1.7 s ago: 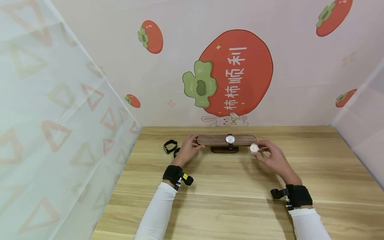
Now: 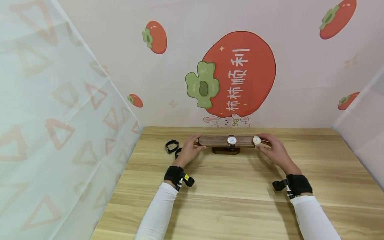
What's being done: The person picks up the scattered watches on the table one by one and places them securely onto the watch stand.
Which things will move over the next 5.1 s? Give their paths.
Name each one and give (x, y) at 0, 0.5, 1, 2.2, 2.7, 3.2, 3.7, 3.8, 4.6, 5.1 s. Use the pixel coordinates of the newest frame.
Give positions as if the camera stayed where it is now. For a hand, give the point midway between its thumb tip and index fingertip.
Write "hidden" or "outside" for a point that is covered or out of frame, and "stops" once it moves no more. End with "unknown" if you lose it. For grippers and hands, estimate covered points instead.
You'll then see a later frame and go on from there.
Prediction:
cream-dial watch with beige strap: (257, 141) (255, 141) (254, 141) (250, 141) (248, 141) (245, 141) (244, 140) (243, 140) stops
right hand: (255, 141) (253, 141) (252, 141) (248, 141) (245, 141) (243, 141) (241, 141) stops

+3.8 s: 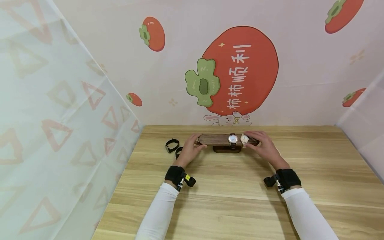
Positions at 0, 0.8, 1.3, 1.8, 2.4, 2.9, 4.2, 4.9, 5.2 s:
left hand: (202, 139) (202, 139) (202, 139) (202, 140) (200, 138) (209, 152) (213, 162) stops
right hand: (242, 139) (241, 140) (240, 139) (240, 140) (249, 143) (259, 149) (271, 159) (265, 158) (261, 156)

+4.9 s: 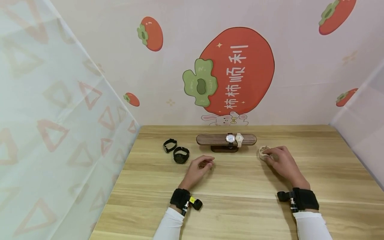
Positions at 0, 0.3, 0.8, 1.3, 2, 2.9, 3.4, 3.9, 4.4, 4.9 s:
white-dial watch with cream strap: (263, 153) (260, 154) (252, 157) (245, 159) (234, 158) (231, 156) stops
left hand: (211, 162) (211, 162) (211, 162) (212, 161) (223, 157) (226, 156) (224, 154) (227, 155) stops
right hand: (262, 157) (258, 155) (251, 156) (243, 157) (232, 154) (231, 154) (230, 155) stops

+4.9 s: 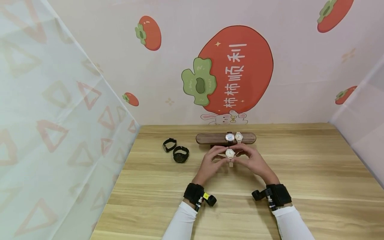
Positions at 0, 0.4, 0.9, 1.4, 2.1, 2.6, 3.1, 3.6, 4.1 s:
white-dial watch with cream strap: (230, 155) (230, 155) (231, 155) (234, 154) (239, 152) (248, 149) (259, 146) (261, 140) (260, 137)
left hand: (227, 154) (225, 154) (222, 152) (205, 141) (200, 138) stops
right hand: (228, 155) (228, 155) (229, 154) (232, 153) (236, 151) (245, 148) (257, 146) (259, 140) (257, 136)

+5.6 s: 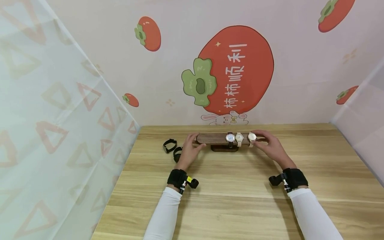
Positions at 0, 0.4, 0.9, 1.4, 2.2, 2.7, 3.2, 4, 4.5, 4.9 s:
left hand: (200, 138) (201, 138) (200, 138) (200, 138) (200, 138) (198, 138) (196, 150) (188, 157) (183, 156) (183, 157)
right hand: (249, 137) (249, 137) (248, 137) (246, 137) (246, 137) (247, 138) (252, 144) (249, 155) (245, 159) (242, 162)

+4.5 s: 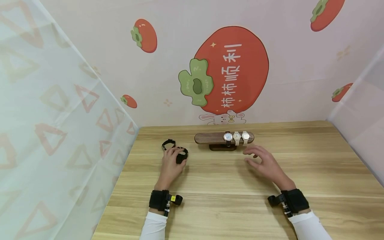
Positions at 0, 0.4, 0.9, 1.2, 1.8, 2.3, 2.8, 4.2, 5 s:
chunky round black watch: (181, 156) (182, 156) (183, 157) (185, 157) (197, 158) (210, 159) (219, 159) (221, 153) (221, 153)
left hand: (182, 156) (181, 157) (183, 157) (184, 158) (197, 158) (210, 158) (217, 156) (217, 153) (216, 153)
right hand: (243, 158) (240, 161) (238, 163) (238, 163) (236, 163) (232, 163) (225, 160) (224, 153) (226, 153)

